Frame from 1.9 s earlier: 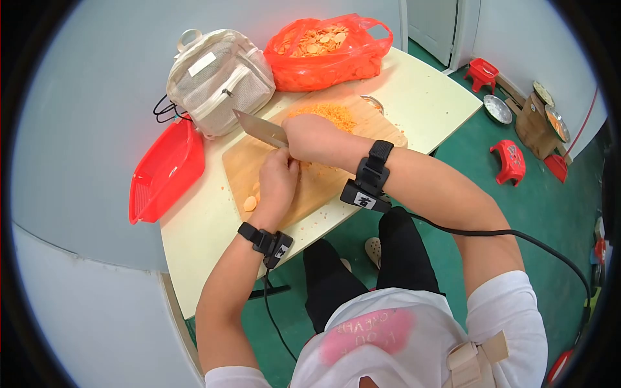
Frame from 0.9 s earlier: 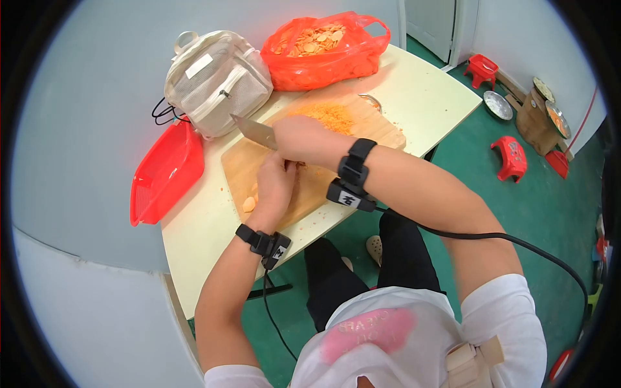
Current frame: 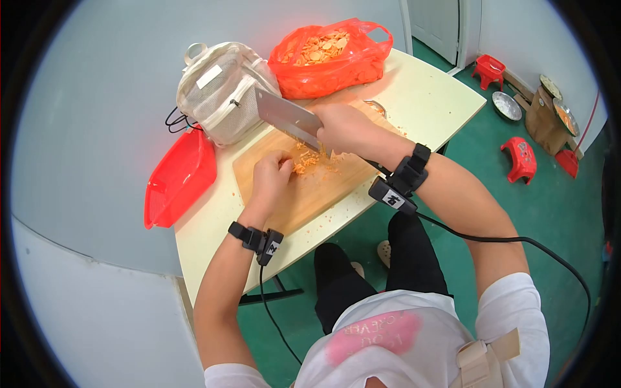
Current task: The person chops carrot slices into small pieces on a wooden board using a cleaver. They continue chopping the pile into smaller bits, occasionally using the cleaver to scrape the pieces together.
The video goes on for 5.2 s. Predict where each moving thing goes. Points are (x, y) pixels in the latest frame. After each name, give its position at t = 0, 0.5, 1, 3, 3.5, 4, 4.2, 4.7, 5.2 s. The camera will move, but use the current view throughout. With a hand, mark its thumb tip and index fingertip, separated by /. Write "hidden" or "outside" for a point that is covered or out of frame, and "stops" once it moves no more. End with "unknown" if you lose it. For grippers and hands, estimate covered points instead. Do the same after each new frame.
steel cleaver with black handle: (290, 120) (300, 114) (297, 126) hidden hidden (311, 125) (311, 125) (311, 124) (306, 130)

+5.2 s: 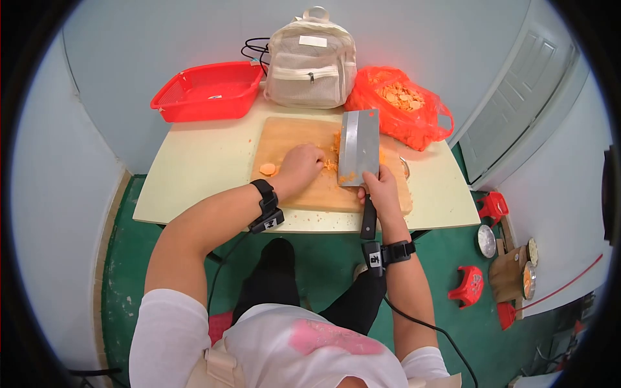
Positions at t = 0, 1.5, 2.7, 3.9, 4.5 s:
steel cleaver with black handle: (359, 148) (318, 126) (325, 127) stops
right hand: (364, 171)/(364, 170) (332, 150)/(336, 147) (339, 151)/(342, 150) (336, 148)/(338, 145) (331, 150)/(334, 148)

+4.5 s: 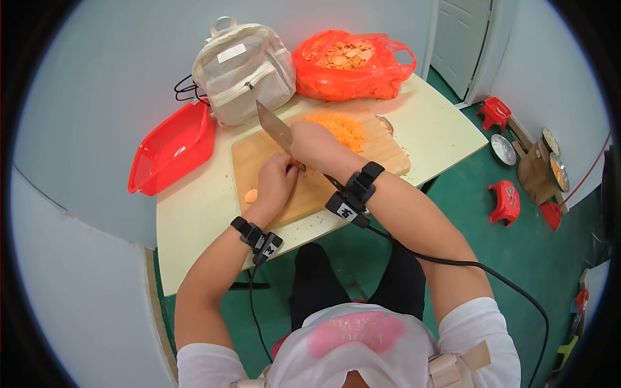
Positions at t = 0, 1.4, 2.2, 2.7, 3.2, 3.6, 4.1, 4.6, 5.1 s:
steel cleaver with black handle: (276, 128) (275, 126) (268, 125) (271, 124) (272, 125) (265, 130) stops
right hand: (296, 150)/(299, 145) (293, 149)/(295, 147) (287, 149)/(289, 147) (291, 150)/(292, 143) (291, 150)/(291, 146) (286, 151)/(287, 147) (284, 147)/(284, 146) (292, 146)/(291, 140) (289, 155)/(290, 146)

